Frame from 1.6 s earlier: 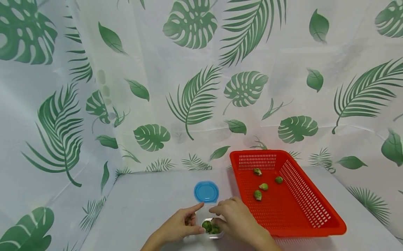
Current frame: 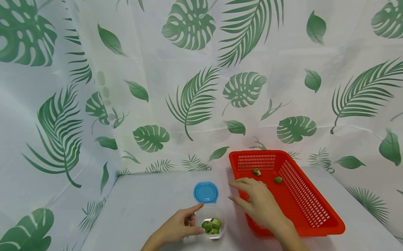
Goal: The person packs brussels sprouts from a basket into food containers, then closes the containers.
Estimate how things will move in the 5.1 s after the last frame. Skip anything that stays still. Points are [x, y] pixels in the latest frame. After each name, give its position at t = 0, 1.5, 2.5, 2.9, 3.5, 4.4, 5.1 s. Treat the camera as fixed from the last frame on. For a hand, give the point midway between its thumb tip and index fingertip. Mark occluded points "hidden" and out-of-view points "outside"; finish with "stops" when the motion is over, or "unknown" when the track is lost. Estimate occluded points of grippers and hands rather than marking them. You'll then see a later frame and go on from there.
right hand: [235, 191] [247, 168] [251, 167] [253, 171] [255, 177] [257, 183] [259, 187]

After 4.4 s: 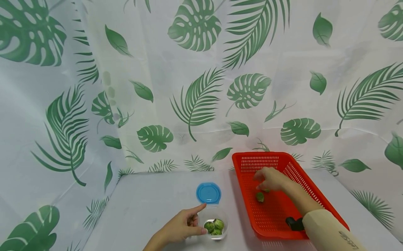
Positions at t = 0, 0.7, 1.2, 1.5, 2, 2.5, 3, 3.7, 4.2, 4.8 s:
green brussels sprout: [260, 197] [260, 197] [260, 197] [260, 197] [260, 197] [260, 198] [259, 197] [260, 196] [259, 192] [258, 186]
right hand: [261, 185] [262, 188] [263, 190] [263, 192] [263, 195] [263, 196] [263, 196] [263, 196] [262, 191] [260, 187]

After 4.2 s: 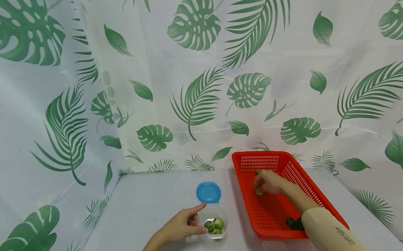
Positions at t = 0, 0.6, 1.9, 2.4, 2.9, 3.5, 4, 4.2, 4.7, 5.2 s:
green brussels sprout: [259, 191] [258, 186] [254, 170] [249, 169] [245, 168] [238, 173] [232, 179] [229, 182] [223, 190] [225, 191]
right hand: [262, 191] [260, 186] [258, 169] [253, 169] [249, 169] [242, 174] [237, 180] [234, 184] [229, 190] [231, 190]

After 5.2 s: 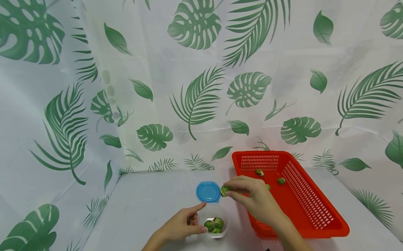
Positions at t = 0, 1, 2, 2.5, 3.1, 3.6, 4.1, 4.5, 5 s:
green brussels sprout: [225, 190] [218, 201] [210, 211] [209, 219] [209, 224] [209, 228] stops
right hand: [231, 189] [224, 199] [214, 210] [214, 219] [213, 224] [213, 229] stops

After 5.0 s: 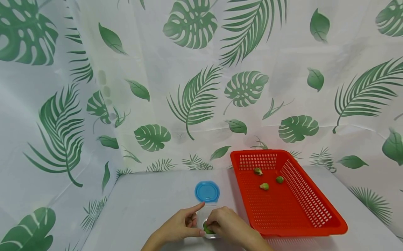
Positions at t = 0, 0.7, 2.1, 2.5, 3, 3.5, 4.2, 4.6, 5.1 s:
right hand: [213, 229] [212, 229] [215, 214] [219, 206] [223, 202] [231, 191] [239, 174] [241, 168] [244, 164]

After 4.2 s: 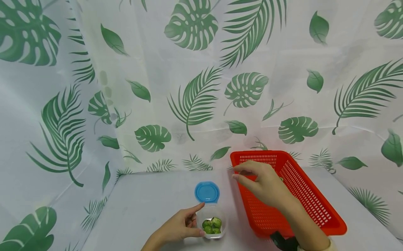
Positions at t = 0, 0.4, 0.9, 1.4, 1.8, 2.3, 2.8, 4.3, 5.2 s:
right hand: [239, 174] [241, 168] [244, 164] [249, 162] [253, 161] [257, 163] [257, 168] [265, 179] [266, 185]

